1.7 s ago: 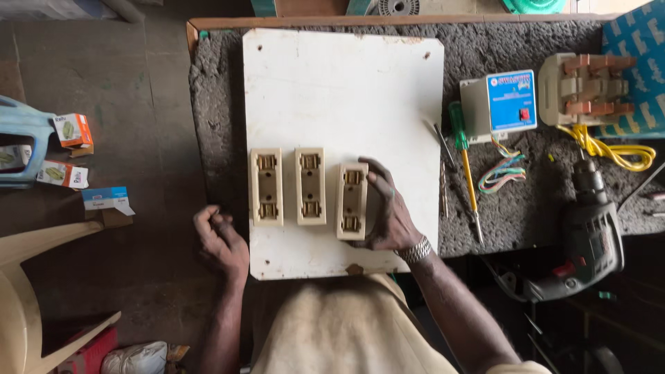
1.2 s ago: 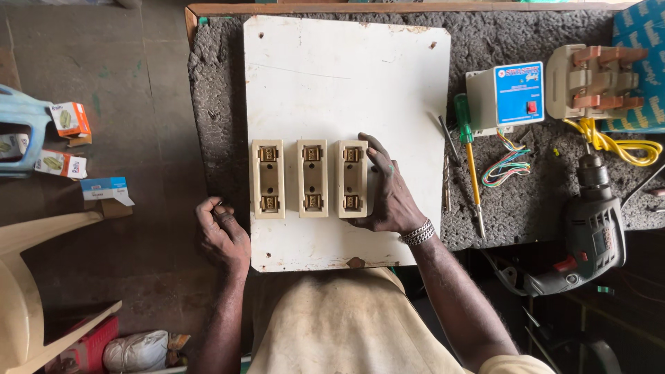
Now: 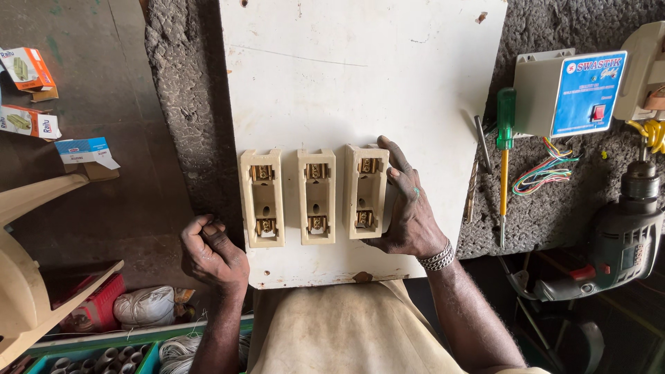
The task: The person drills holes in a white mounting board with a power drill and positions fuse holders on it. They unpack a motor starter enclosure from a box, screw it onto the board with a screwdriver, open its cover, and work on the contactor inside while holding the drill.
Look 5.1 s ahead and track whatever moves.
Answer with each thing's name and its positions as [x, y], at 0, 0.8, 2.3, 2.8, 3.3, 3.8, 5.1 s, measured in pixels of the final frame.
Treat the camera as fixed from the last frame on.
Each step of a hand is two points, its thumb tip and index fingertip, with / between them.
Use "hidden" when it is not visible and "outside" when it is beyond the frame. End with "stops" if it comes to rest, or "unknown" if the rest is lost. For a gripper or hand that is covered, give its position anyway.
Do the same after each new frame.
cream ceramic fuse holder: [366, 192] [367, 193] [367, 199] [372, 199] [371, 199] [364, 163] [307, 47]
left hand: [210, 224]/[210, 219] [210, 219]/[211, 212] [210, 216]/[212, 210] [209, 215]/[209, 209] [209, 217]/[209, 209] [210, 211]/[210, 203] [250, 72]/[258, 58]
right hand: [352, 247]/[390, 169] [352, 236]/[395, 163] [357, 238]/[407, 158] [361, 238]/[404, 156] [360, 239]/[398, 156] [350, 199]/[401, 128] [409, 241]/[413, 228]

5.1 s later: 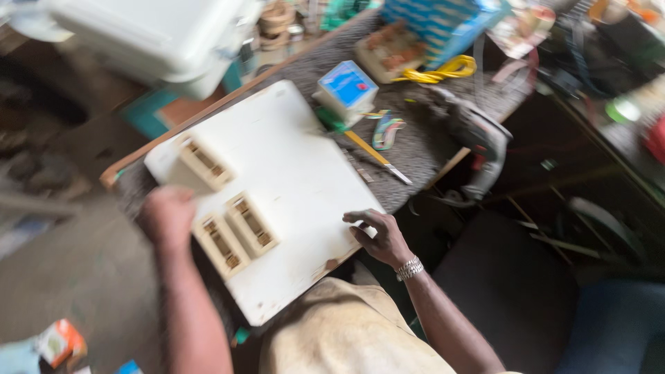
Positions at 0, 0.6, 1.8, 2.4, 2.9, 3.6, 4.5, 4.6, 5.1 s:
blue printed cardboard box: [442, 23] [442, 23] [451, 27] [321, 160] [321, 164] [322, 162] [321, 174] [321, 175] [360, 134]
left hand: [193, 199]/[195, 189] [164, 210]/[147, 213] [373, 187]/[315, 143] [253, 108]/[261, 110] [240, 161]/[240, 141] [288, 154]/[265, 119] [225, 116]/[249, 127] [228, 119]/[249, 117] [369, 39]/[339, 31]
right hand: [357, 227]/[348, 215] [460, 73]/[488, 39] [471, 74]/[514, 36] [340, 231]/[341, 193] [390, 157]/[391, 153] [361, 188]/[359, 163] [363, 225]/[346, 150] [349, 218]/[335, 139] [401, 126]/[367, 96]

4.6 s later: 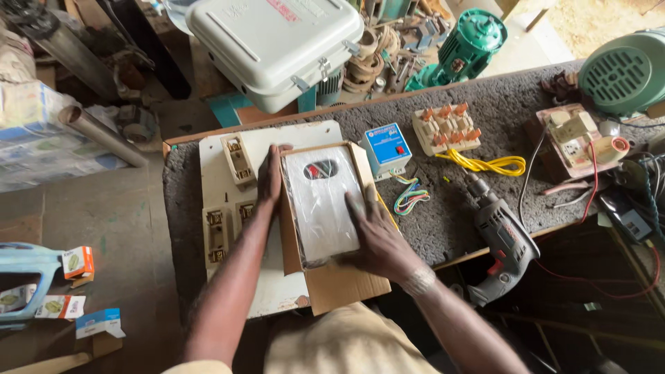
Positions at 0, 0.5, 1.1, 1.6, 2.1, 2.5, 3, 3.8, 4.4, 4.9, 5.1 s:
blue printed cardboard box: [328, 216] [369, 193] [339, 214] [381, 195] [372, 184] [343, 192] [298, 161] outside stops
dark grey motor starter enclosure: [325, 205] hidden hidden hidden hidden hidden hidden [344, 209] [331, 202] [323, 197] [315, 193]
clear plastic bag: [325, 207] hidden hidden hidden hidden hidden hidden [346, 228] [335, 202] [328, 196] [313, 189]
left hand: [272, 139]/[292, 143] [400, 116]/[381, 101] [296, 153]/[291, 124] [341, 195]/[328, 121] [408, 191]/[407, 109] [379, 198]/[365, 120] [220, 197]/[175, 102] [277, 271]/[262, 200] [288, 182]/[291, 171] [350, 181]/[339, 154] [274, 139]/[276, 147]
right hand: [334, 265]/[350, 189] [409, 200]/[395, 163] [372, 187]/[339, 173] [405, 191]/[367, 178] [385, 180]/[354, 167] [364, 187]/[330, 176] [360, 174]/[321, 166] [381, 189]/[339, 183] [372, 194]/[315, 219] [373, 200]/[376, 167] [406, 161]/[403, 151]

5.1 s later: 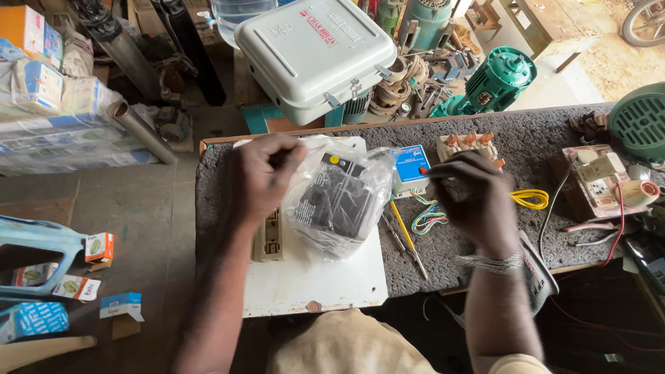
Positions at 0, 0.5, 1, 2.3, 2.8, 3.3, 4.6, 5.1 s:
dark grey motor starter enclosure: [340, 197] [340, 197] [344, 209] [425, 233] [442, 230] [408, 230] [340, 211] [339, 212]
clear plastic bag: [339, 195] [338, 196] [347, 198] [439, 237] [170, 187] hidden [95, 325] [95, 325]
green-handled screwdriver with yellow shaft: [400, 222] [400, 222] [400, 222] hidden hidden hidden [407, 205] [380, 97]
left hand: [310, 146]/[310, 154] [302, 140]/[302, 145] [264, 176]/[275, 163] [339, 227]/[357, 210] [111, 231]/[119, 194] unknown
right hand: [429, 179]/[427, 169] [364, 209]/[349, 182] [370, 207]/[356, 189] [431, 306]/[460, 238] [488, 297]/[513, 237] [451, 263]/[430, 244] [404, 198]/[406, 196] [368, 110]/[378, 98]

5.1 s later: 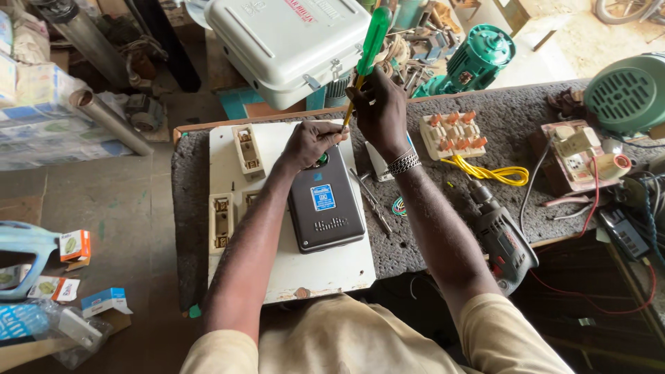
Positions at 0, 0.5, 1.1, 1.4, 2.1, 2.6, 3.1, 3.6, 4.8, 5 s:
green-handled screwdriver with yellow shaft: [361, 75] [358, 79] [352, 104] [338, 101] [352, 78] [356, 82] [355, 84] [352, 86] [347, 77] [355, 86]
left hand: [342, 136]/[348, 129] [340, 137]/[344, 132] [340, 144]/[340, 138] [340, 138]/[354, 121] [367, 126]/[339, 119] [352, 107]/[355, 98] [364, 113]/[350, 99] [363, 121]/[339, 114] [360, 117]/[342, 111] [367, 118]/[351, 103]
right hand: [349, 89]/[359, 76] [347, 94]/[358, 85] [357, 31]/[351, 37] [344, 52]/[338, 71] [343, 12]/[352, 13] outside/[352, 27] [352, 42]/[346, 57] [341, 10]/[355, 10] [341, 26]/[339, 13] [334, 33]/[346, 26]

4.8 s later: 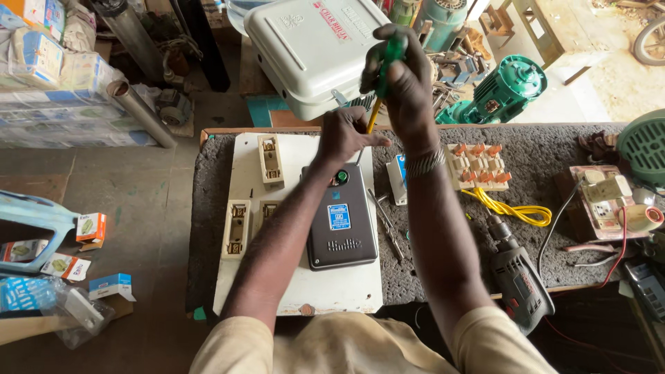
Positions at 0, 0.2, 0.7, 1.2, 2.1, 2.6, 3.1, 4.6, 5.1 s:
green-handled screwdriver with yellow shaft: [378, 102] [385, 112] [379, 115] [365, 194] [342, 232] [353, 249] [344, 237] [331, 219] [310, 214]
left hand: [385, 140]/[367, 131] [392, 142]/[378, 125] [389, 147]/[376, 135] [341, 239]/[357, 228] [330, 259]/[340, 252] [329, 261]/[336, 258] [336, 261]/[343, 250] [348, 247]/[336, 232] [335, 247]/[322, 240]
right hand: [381, 58]/[379, 43] [373, 62]/[385, 56] [372, 76]/[371, 70] [410, 134]/[365, 147] [356, 219]/[324, 208] [361, 247]/[347, 212] [377, 228]/[350, 251] [296, 257]/[306, 203] [288, 272]/[291, 201]

